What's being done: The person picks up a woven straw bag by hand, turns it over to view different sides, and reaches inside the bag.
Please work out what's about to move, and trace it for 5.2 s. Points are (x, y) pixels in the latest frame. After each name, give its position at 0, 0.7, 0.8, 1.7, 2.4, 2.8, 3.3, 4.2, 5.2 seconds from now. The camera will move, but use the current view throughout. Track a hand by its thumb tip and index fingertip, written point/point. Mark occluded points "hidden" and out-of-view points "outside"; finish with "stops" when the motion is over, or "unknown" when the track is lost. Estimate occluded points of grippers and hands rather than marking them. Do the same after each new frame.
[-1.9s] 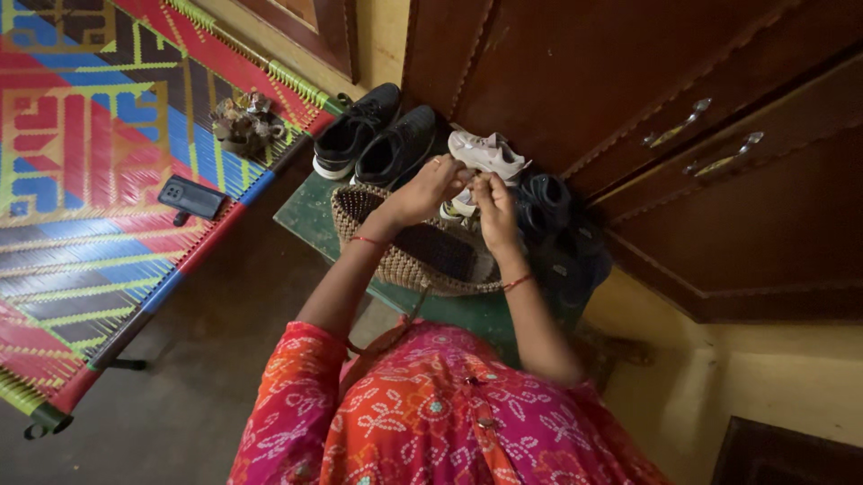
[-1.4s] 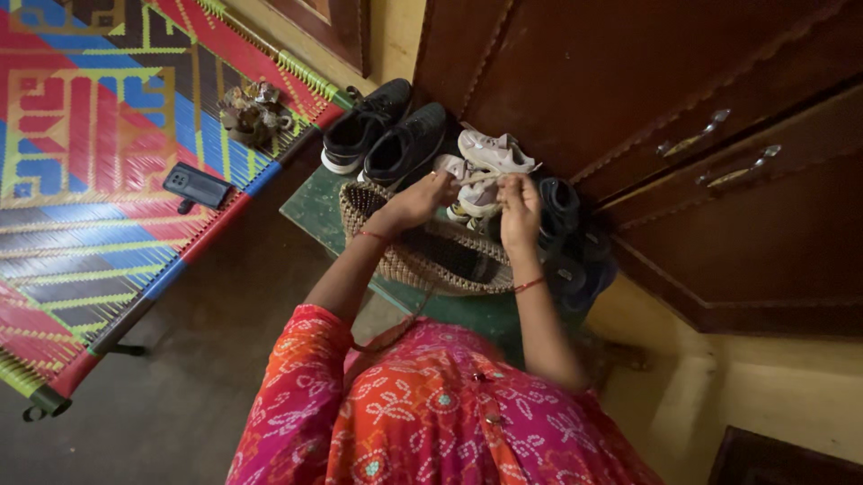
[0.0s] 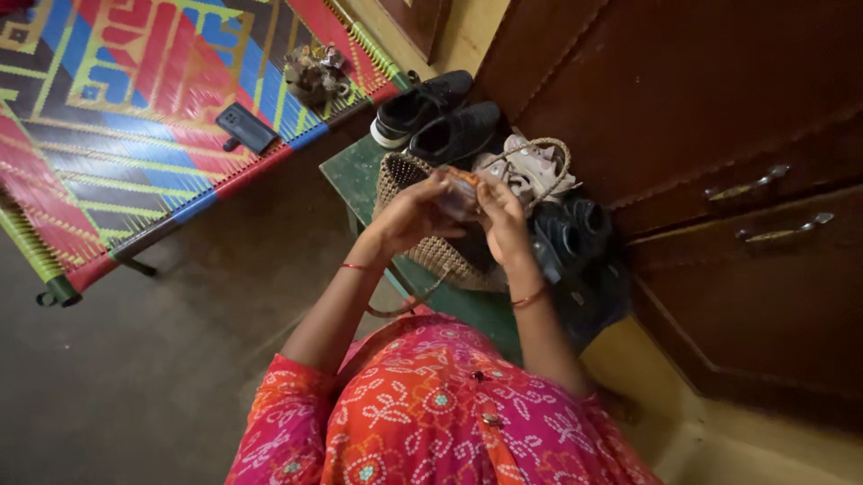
woven straw bag: (434, 232) (434, 232) (434, 232) (434, 232) (434, 232) (434, 232) (434, 232) (438, 228) (466, 222)
small orange and grey cloth: (458, 193) (459, 189) (443, 189) (429, 223) (430, 187) (438, 196) (442, 212) (419, 182) hidden
left hand: (440, 184)/(456, 182) (405, 185)/(455, 164) (385, 178)/(436, 149) (392, 179)/(391, 186) (411, 182)/(442, 182) (422, 194)/(437, 169) (448, 234)/(453, 232) (398, 181)/(393, 182) (403, 176)/(401, 169)
right hand: (477, 188)/(476, 168) (455, 198)/(469, 177) (455, 198)/(458, 184) (461, 217)/(458, 200) (423, 252)/(416, 223) (434, 236)/(431, 226) (443, 211)/(463, 194) (442, 196)/(419, 171) (487, 230)/(487, 215)

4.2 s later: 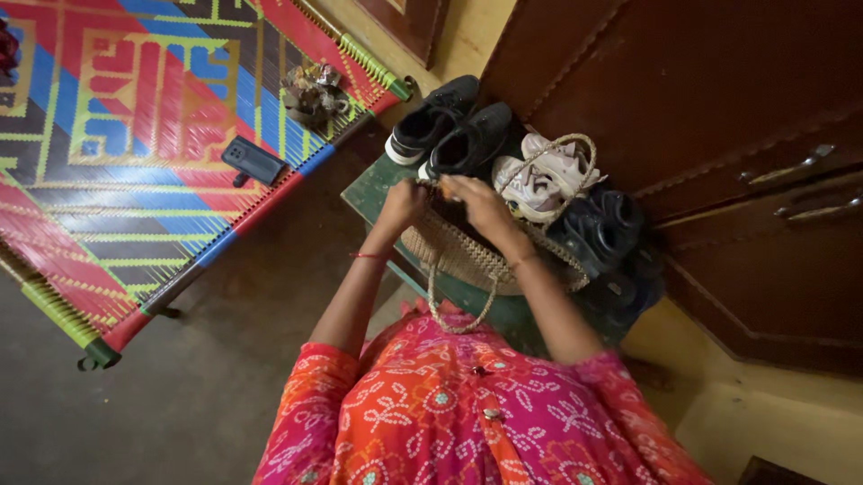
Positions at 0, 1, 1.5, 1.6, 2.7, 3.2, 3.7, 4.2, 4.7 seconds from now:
woven straw bag: (479, 240) (512, 232) (524, 243) (527, 242) (525, 224) (514, 224) (511, 228) (518, 249) (469, 253)
small orange and grey cloth: (446, 187) hidden hidden hidden (551, 253) (541, 266) (531, 279) (446, 256) (494, 294)
left hand: (422, 185)/(417, 187) (428, 181)/(425, 174) (464, 208)/(467, 177) (482, 196)/(496, 179) (489, 183)/(486, 176) (470, 184)/(467, 175) (462, 175)/(456, 170) (429, 190)/(427, 187) (405, 198)/(420, 190)
right hand: (471, 198)/(445, 177) (520, 228)/(518, 212) (519, 210)/(519, 200) (504, 205)/(507, 184) (557, 266)/(560, 245) (524, 220)/(525, 203) (540, 294)/(535, 275) (452, 258)/(445, 244) (500, 299)/(486, 285)

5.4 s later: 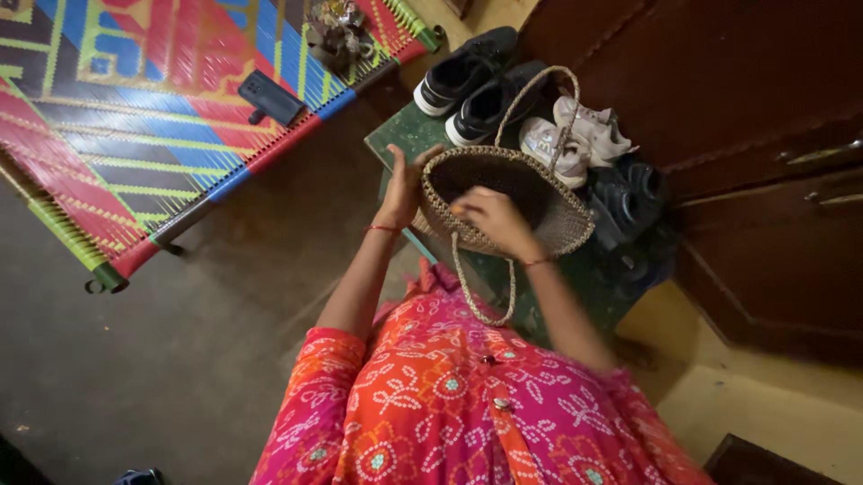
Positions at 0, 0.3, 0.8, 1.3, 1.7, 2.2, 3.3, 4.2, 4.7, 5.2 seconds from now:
woven straw bag: (502, 201) (490, 199) (507, 201) (508, 203) (512, 205) (504, 203) (504, 208) (470, 182) (473, 190) (475, 191)
small orange and grey cloth: (460, 209) (538, 195) hidden hidden hidden (540, 158) (579, 221) (542, 195) (542, 222) (534, 241)
left hand: (391, 144)/(446, 146) (395, 144)/(444, 144) (388, 147)/(445, 148) (432, 161)/(446, 153) (449, 165)/(451, 152) (454, 158)/(452, 153) (437, 140)/(430, 141) (507, 264)/(498, 252) (481, 255)/(492, 247) (480, 245)/(500, 231)
right hand: (464, 213)/(459, 205) (529, 199)/(524, 192) (442, 183)/(425, 180) (478, 157)/(471, 148) (464, 168)/(454, 156) (550, 169)/(545, 149) (589, 230)/(586, 213) (545, 207)/(548, 191) (544, 240)/(548, 221) (538, 255)/(540, 235)

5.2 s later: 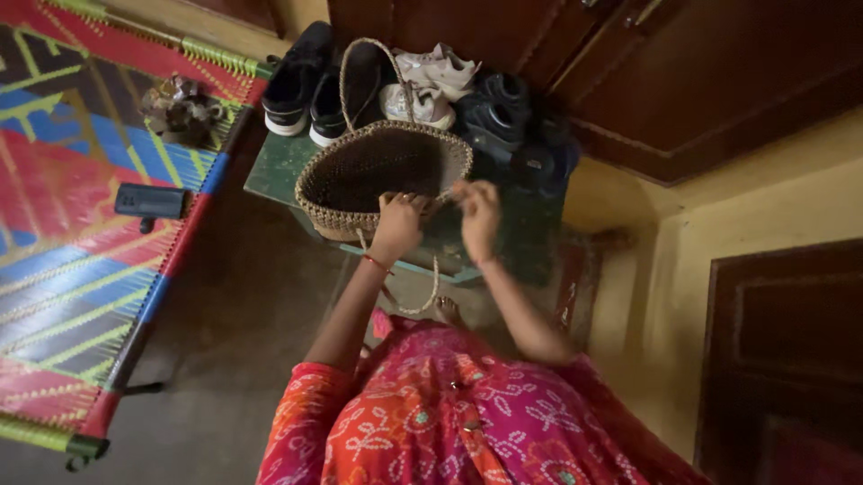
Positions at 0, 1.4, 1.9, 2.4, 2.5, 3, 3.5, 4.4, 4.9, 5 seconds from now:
woven straw bag: (382, 181) (367, 199) (368, 210) (372, 225) (372, 222) (357, 204) (345, 211) stops
small orange and grey cloth: (458, 193) (430, 182) (448, 196) (426, 151) (423, 150) (445, 115) (359, 211) (343, 197) (334, 189) (342, 178)
left hand: (416, 224)/(425, 202) (349, 241)/(336, 195) (355, 149)/(325, 130) (374, 231)/(355, 170) (366, 236)/(342, 169) (331, 204)/(298, 197) (318, 220)/(294, 239) (318, 234)/(325, 223) (307, 236)/(333, 230) (308, 233)/(334, 229)
right hand: (470, 202)/(460, 184) (430, 186)/(429, 176) (449, 199)/(450, 187) (434, 161)/(439, 151) (431, 156)/(436, 143) (445, 115)/(446, 105) (385, 208)/(351, 203) (355, 223)/(320, 227) (342, 189)/(332, 196) (340, 183)/(342, 168)

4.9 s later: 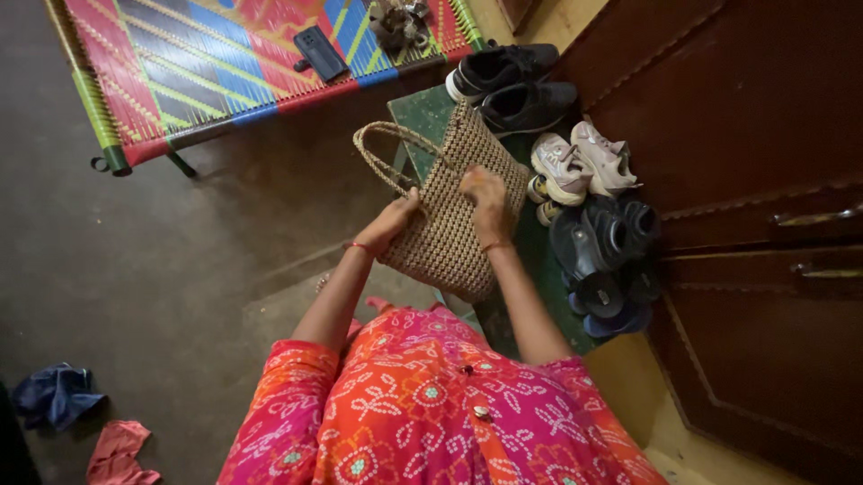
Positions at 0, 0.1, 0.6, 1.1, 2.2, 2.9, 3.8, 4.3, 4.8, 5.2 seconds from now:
woven straw bag: (456, 205) (458, 206) (458, 203) (465, 202) (499, 215) (500, 193) (510, 216) (523, 219) (506, 221) (506, 224)
small orange and grey cloth: (469, 181) (479, 180) hidden hidden (558, 192) hidden hidden hidden hidden (482, 206)
left hand: (417, 190)/(433, 205) (419, 189)/(435, 205) (432, 202)/(432, 197) (432, 188)/(435, 195) (440, 163)/(451, 181) (464, 120)/(469, 141) (451, 151)/(473, 176) (444, 138)/(493, 172) (492, 164)/(485, 158) (464, 148)/(474, 172)
right hand: (474, 187)/(462, 184) (475, 181)/(486, 174) (489, 197)/(496, 175) (510, 213)/(502, 205) (566, 204)/(560, 202) (510, 169)/(508, 164) (495, 157)/(496, 147) (466, 212)/(475, 182) (553, 189)/(559, 186) (484, 202)/(497, 176)

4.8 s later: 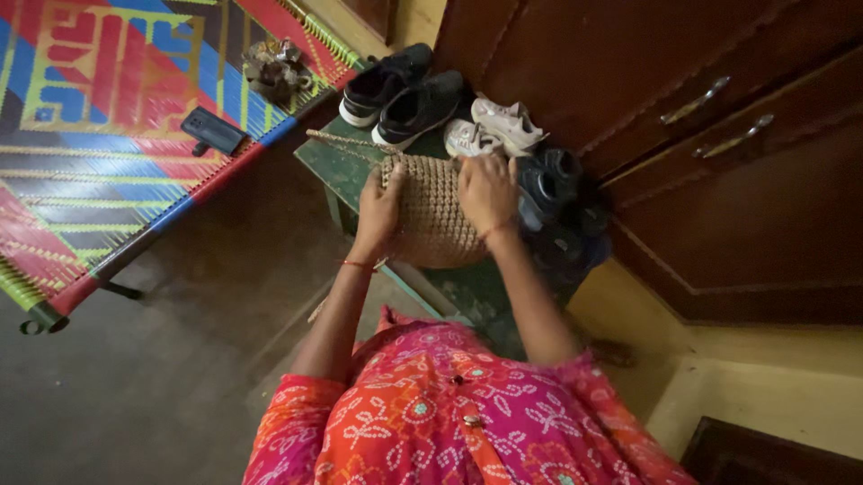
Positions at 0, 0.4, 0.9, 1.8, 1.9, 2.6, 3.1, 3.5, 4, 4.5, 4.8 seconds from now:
woven straw bag: (434, 212) (436, 214) (429, 210) (424, 206) (427, 206) (419, 228) stops
small orange and grey cloth: hidden (402, 209) (414, 202) (435, 190) (432, 189) (437, 175) (421, 180) (409, 174) (423, 166) (426, 168) (435, 175)
left hand: (397, 166)/(390, 163) (364, 163)/(386, 180) (361, 160)/(379, 174) (365, 156)/(374, 166) (367, 156)/(374, 168) (429, 199)/(415, 161) (419, 195)/(400, 150) (400, 172)/(406, 150) (398, 174)/(401, 149) (413, 197)/(408, 150) (422, 189)/(425, 168)
right hand: (463, 165)/(467, 159) (402, 205)/(403, 176) (461, 230)/(463, 206) (418, 222)/(443, 171) (419, 223)/(440, 176) (443, 188)/(439, 159) (441, 194)/(435, 168) (427, 188)/(439, 156) (435, 179)/(433, 158) (462, 154)/(449, 156) (457, 143)/(446, 145)

